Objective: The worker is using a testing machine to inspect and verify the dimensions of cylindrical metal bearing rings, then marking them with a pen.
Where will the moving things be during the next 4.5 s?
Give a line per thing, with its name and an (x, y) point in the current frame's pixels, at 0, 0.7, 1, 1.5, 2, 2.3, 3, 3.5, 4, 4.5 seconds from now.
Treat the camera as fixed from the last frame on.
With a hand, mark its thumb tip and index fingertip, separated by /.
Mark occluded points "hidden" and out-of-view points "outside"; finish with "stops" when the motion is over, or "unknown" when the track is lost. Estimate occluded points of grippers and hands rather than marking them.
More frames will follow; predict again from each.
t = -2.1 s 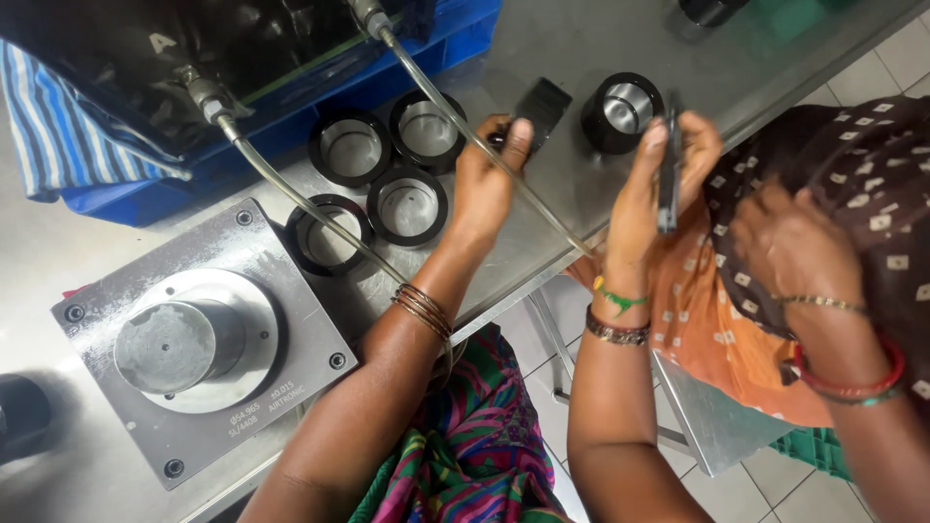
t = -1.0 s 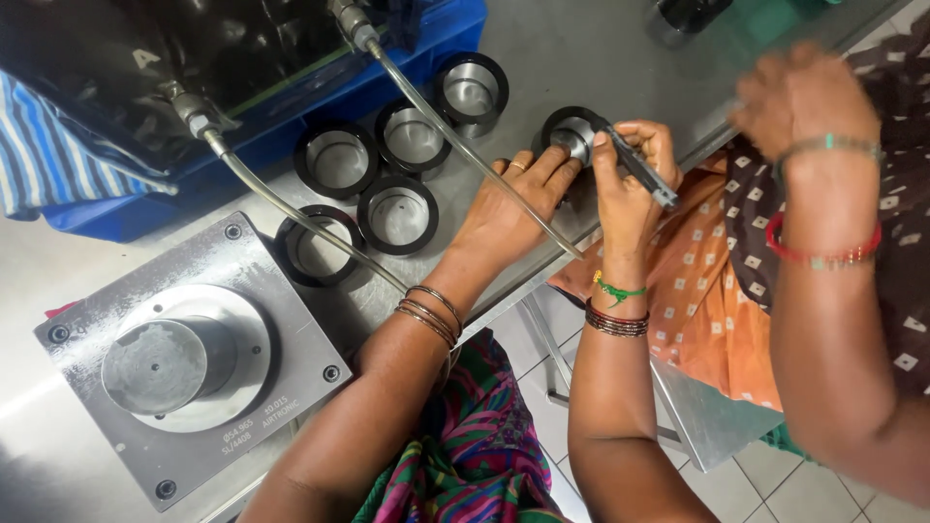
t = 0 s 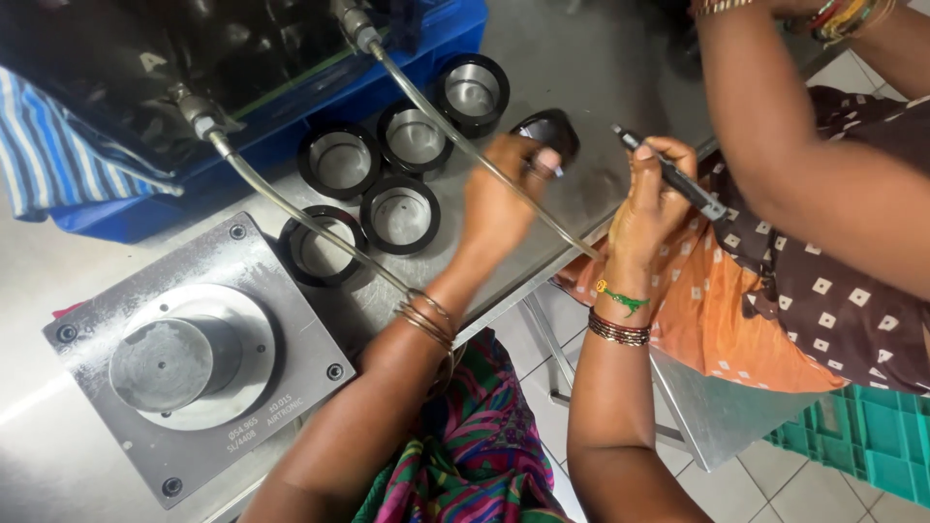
black marker pen: (671, 174) (643, 185) (626, 189) (613, 189) (637, 186) (630, 175) (589, 121) (654, 156) stops
black metal bearing ring: (545, 141) (537, 139) (532, 139) (531, 142) (537, 143) (507, 164) (495, 191) (486, 213) stops
black metal bearing ring: hidden hidden hidden hidden hidden hidden (557, 110) (545, 146) (536, 150) (536, 153)
left hand: (558, 168)/(544, 149) (494, 126)/(504, 153) (492, 128)/(504, 155) (492, 129)/(501, 150) (515, 134)/(521, 155) (524, 158)/(500, 163) (510, 153)/(497, 150) (532, 183)/(542, 175) (537, 191)/(539, 184) (542, 186)/(539, 181)
right hand: (646, 148)/(654, 145) (596, 165)/(612, 159) (585, 169)/(604, 165) (647, 119)/(648, 102) (602, 158)/(618, 157) (598, 144)/(613, 130) (558, 106)/(582, 82) (640, 124)/(645, 101) (638, 135)/(646, 116) (647, 133)/(644, 107)

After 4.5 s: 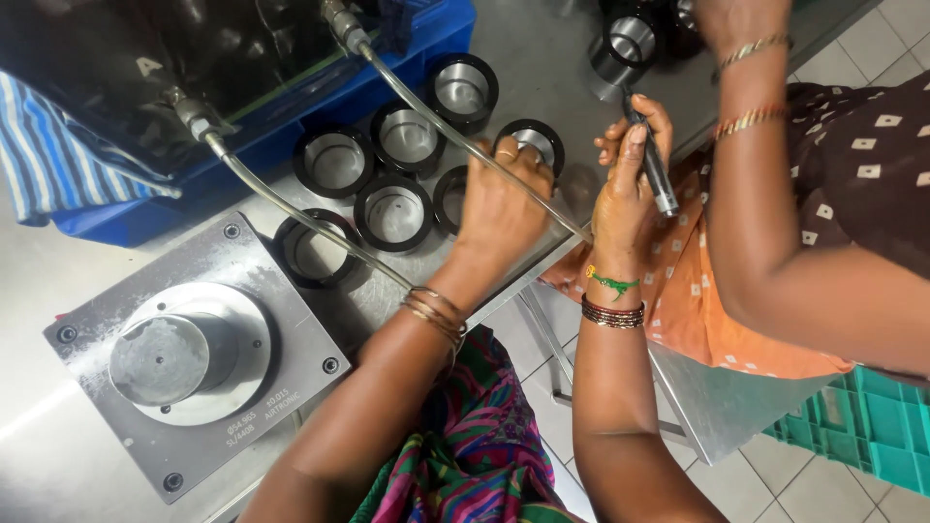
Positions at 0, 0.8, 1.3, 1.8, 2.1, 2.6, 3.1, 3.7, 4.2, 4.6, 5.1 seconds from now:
black marker pen: (650, 157) (602, 172) (660, 181) (626, 173) (616, 172) (625, 169) (631, 176) (601, 186) (589, 197) (581, 202) (502, 32)
black metal bearing ring: (529, 151) (547, 154) (547, 151) (519, 127) (519, 128) (520, 129) (520, 156) stops
left hand: (536, 184)/(534, 179) (534, 199)/(542, 189) (562, 187)/(546, 174) (515, 110)/(512, 131) (509, 106)/(513, 136) (514, 110)/(516, 136) (515, 109)/(523, 135) (523, 128)/(529, 120) (506, 166)/(536, 133) (554, 199)/(548, 139) (515, 202)/(456, 127)
right hand: (639, 128)/(635, 102) (563, 144)/(584, 147) (642, 155)/(647, 158) (594, 155)/(605, 155) (579, 155)/(592, 152) (594, 150)/(604, 147) (639, 165)/(627, 146) (629, 186)/(607, 170) (613, 184)/(588, 180) (596, 179)/(567, 184) (543, 183)/(533, 119)

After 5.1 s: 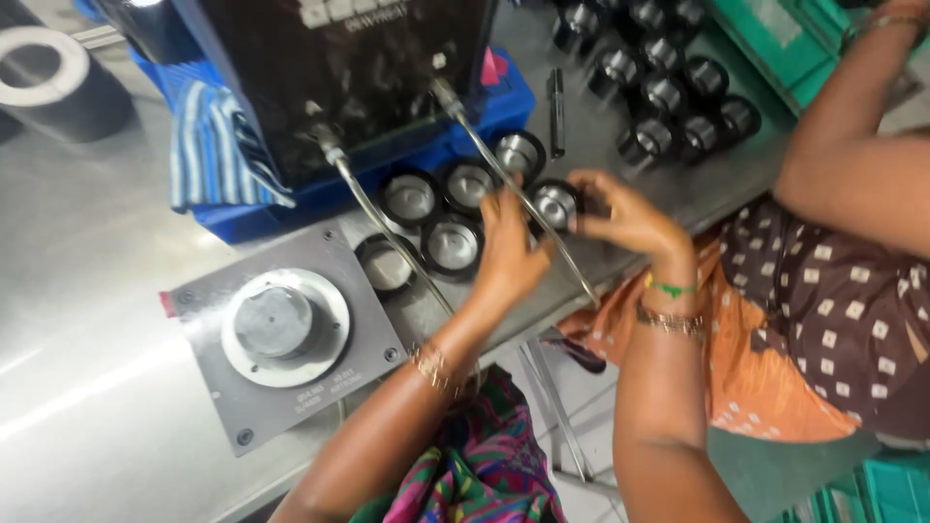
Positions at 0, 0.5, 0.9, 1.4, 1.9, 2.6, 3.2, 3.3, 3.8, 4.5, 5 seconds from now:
black metal bearing ring: (517, 253) (517, 253) (517, 253) (517, 253) (517, 253) (517, 253) (528, 274) (530, 278) (505, 284) (250, 336) (257, 335)
black metal bearing ring: (554, 205) (533, 217) (323, 309) (168, 364) (143, 369) (110, 390) (161, 392) (174, 387) (163, 389) outside outside
left hand: (551, 237)/(512, 175) (217, 319)/(199, 284) (96, 248)/(117, 231) (107, 255)/(130, 233) (116, 265)/(140, 243) (284, 406)/(196, 283) (279, 420)/(244, 307) (307, 421)/(247, 299) (301, 382)/(246, 303) (90, 429)/outside (331, 374)/(232, 287)
right hand: (573, 228)/(569, 179) (515, 238)/(531, 193) (328, 342)/(325, 236) (222, 389)/(195, 286) (215, 385)/(182, 284) (351, 324)/(371, 239) (482, 308)/(519, 239) (485, 308)/(518, 244) (464, 335)/(485, 243) (236, 390)/(201, 292) (451, 300)/(472, 240)

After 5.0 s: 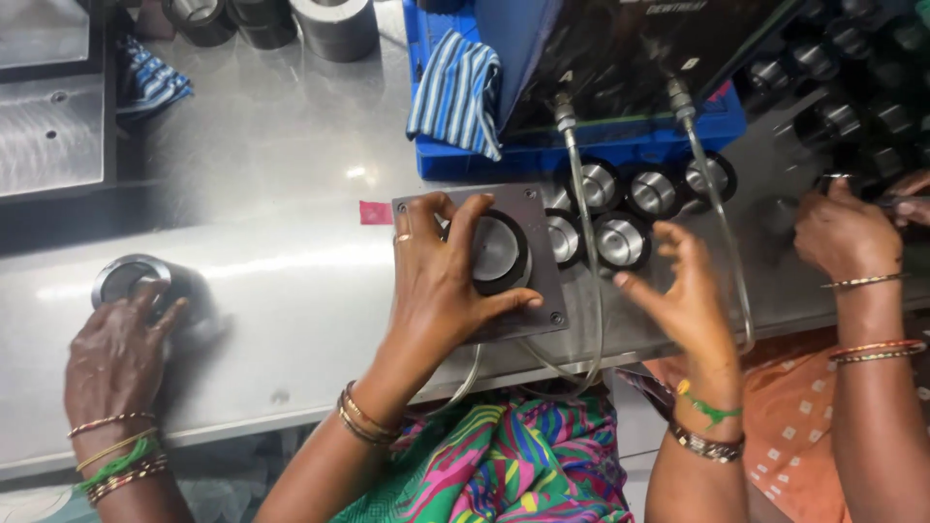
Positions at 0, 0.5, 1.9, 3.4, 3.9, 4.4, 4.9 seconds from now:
black metal bearing ring: (490, 250) (506, 264) (291, 263) (141, 291) stops
black metal bearing ring: (622, 241) (611, 258) (490, 252) (493, 266) (414, 200) (251, 255) (245, 235)
black metal bearing ring: (561, 238) (561, 238) hidden (646, 275) (542, 242) (477, 206) (477, 206)
left hand: (531, 305)/(483, 202) (521, 316)/(493, 223) (332, 278)/(276, 239) (521, 323)/(499, 221) (481, 241)/(408, 153) (314, 263)/(246, 226) (400, 221)/(389, 177)
right hand: (619, 278)/(658, 229) (575, 283)/(637, 220) (459, 294)/(484, 195) (629, 289)/(665, 264) (504, 284)/(560, 226) (482, 335)/(535, 229) (496, 285)/(531, 222)

